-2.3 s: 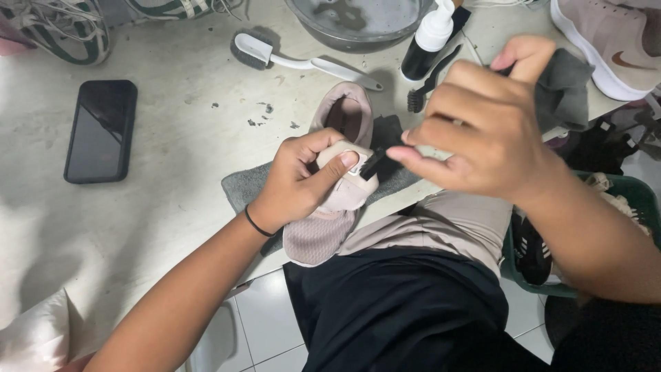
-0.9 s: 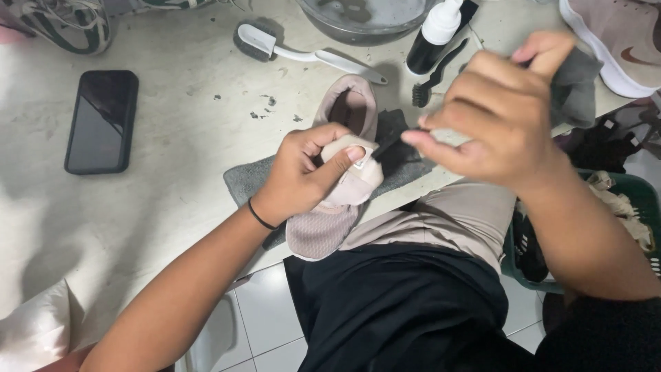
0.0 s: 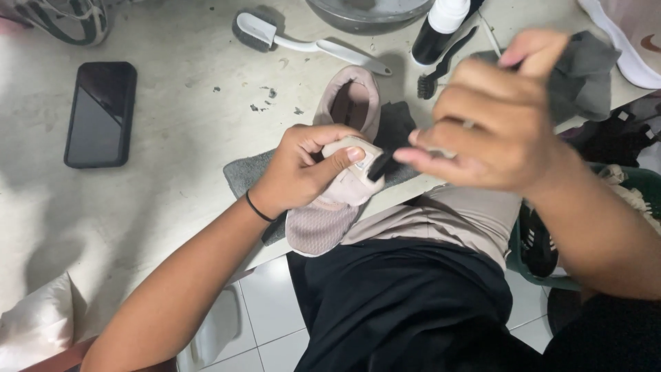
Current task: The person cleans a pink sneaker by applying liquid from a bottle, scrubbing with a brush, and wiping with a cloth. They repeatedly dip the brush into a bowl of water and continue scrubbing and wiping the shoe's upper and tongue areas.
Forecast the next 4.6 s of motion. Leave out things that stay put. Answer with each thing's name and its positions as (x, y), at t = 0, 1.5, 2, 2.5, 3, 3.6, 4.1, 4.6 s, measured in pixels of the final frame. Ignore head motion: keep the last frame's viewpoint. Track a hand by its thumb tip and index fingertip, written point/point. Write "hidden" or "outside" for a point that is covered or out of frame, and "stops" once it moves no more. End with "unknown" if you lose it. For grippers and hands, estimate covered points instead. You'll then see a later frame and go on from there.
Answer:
pink sneaker without laces: (341, 178) (344, 181) (343, 181) (342, 185) (325, 163) (289, 146) (323, 165) (324, 189)
small black brush: (390, 158) (389, 153) (371, 164) (371, 179) (485, 97) (521, 130) stops
folded grey cloth: (386, 145) (386, 145) (386, 145) (386, 145) (386, 145) (386, 145) (407, 144) (335, 156)
left hand: (362, 153)/(373, 153) (368, 153)/(378, 152) (367, 148)/(371, 155) (365, 150)/(374, 151) (327, 118)/(334, 121) (226, 65)/(242, 68) (326, 112)/(332, 110) (339, 124)/(342, 131)
right hand: (384, 145)/(431, 141) (387, 149)/(426, 141) (374, 149)/(416, 149) (380, 147)/(419, 139) (473, 87)/(496, 91) (431, 137)/(453, 144) (476, 119)/(476, 125) (355, 133)/(346, 114)

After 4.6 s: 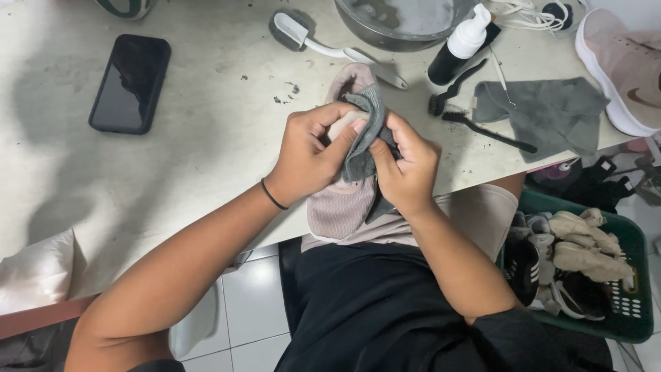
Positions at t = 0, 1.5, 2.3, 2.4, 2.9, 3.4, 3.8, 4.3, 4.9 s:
pink sneaker without laces: (344, 176) (343, 160) (343, 156) (343, 155) (350, 165) (347, 168) (355, 161) (347, 153) (347, 156)
folded grey cloth: (367, 139) (443, 145) (442, 146) (441, 145) (394, 152) (389, 154) (397, 138) (425, 153) (422, 156)
left hand: (367, 118)/(368, 125) (346, 122)/(357, 121) (346, 121)/(358, 117) (350, 125)/(360, 118) (377, 141)/(378, 138) (381, 139)/(381, 141) (374, 132)/(378, 124) (347, 120)/(360, 113) (348, 118)/(360, 115)
right hand: (377, 130)/(372, 112) (524, 131)/(481, 100) (517, 126)/(473, 96) (511, 126)/(470, 96) (410, 148)/(404, 117) (390, 155)/(398, 133) (417, 122)/(412, 110) (466, 136)/(468, 130) (464, 136)/(457, 124)

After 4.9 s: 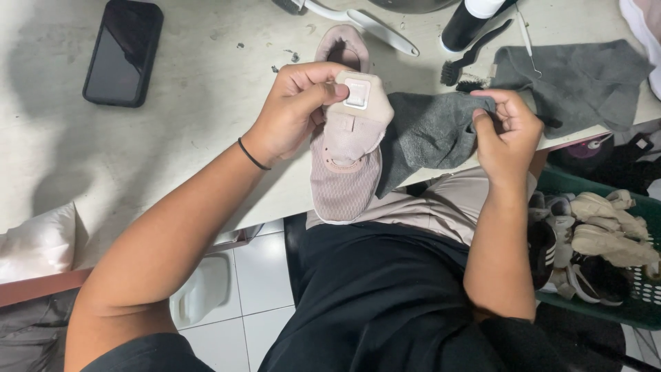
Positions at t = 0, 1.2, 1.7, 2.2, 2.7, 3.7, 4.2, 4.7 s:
pink sneaker without laces: (347, 132) (354, 133) (352, 131) (390, 130) (341, 61) (369, 105) (378, 126) (378, 125)
small black brush: (475, 88) (501, 101) (502, 101) (504, 108) (474, 119) (360, 281) (468, 179) (471, 154)
folded grey cloth: (432, 132) (438, 146) (438, 146) (438, 146) (413, 147) (469, 131) stops
left hand: (347, 90)/(361, 86) (371, 124)/(383, 98) (374, 111)/(375, 95) (414, 95)/(417, 72) outside (344, 45)/(343, 42) (424, 157)/(435, 136) (411, 161)/(436, 142)
right hand: (481, 109)/(473, 96) (503, 108)/(503, 97) (503, 97)/(499, 93) (510, 106)/(505, 102) (458, 133)/(474, 114) (364, 275)/(347, 220) (457, 180)/(481, 172) (459, 153)/(478, 153)

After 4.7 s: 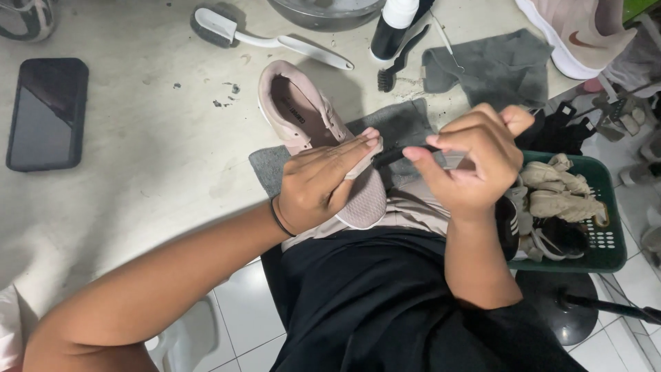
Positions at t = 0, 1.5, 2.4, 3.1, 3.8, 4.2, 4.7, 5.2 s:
small black brush: (411, 151) (411, 166) (425, 155) (418, 152) (427, 146) (416, 152) (434, 132) (410, 156)
left hand: (358, 167)/(377, 145) (363, 175)/(388, 153) (369, 173)/(388, 151) (369, 165)/(383, 146) (370, 163)/(386, 145) (368, 161)/(385, 139) (346, 133)/(349, 111) (357, 162)/(374, 139)
right hand: (401, 152)/(418, 148) (398, 171)/(426, 164) (408, 161)/(429, 155) (401, 158)/(423, 154) (410, 153)/(432, 152) (414, 141)/(431, 142) (437, 128)/(449, 133) (398, 154)/(420, 153)

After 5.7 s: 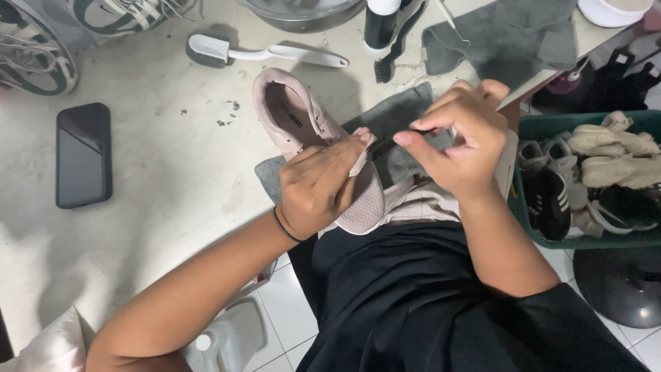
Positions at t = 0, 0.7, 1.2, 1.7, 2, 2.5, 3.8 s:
pink sneaker without laces: (318, 143) (258, 115) (303, 168) (271, 152) (268, 157) (266, 157) hidden
small black brush: (398, 138) (442, 74) (430, 95) stops
folded grey cloth: (382, 119) (382, 119) (374, 157) (257, 230) (275, 219) (279, 217) (182, 180)
left hand: (348, 163)/(365, 145) (182, 72)/(172, 54) (308, 130)/(304, 110) (341, 163)/(341, 164) (340, 167)/(336, 176) (340, 170)/(344, 163) unknown
right hand: (389, 151)/(409, 149) (437, 76)/(440, 66) (432, 136)/(452, 144) (352, 187)/(360, 163) (322, 173)/(314, 151) (338, 164)/(322, 147) (285, 92)/(248, 58)

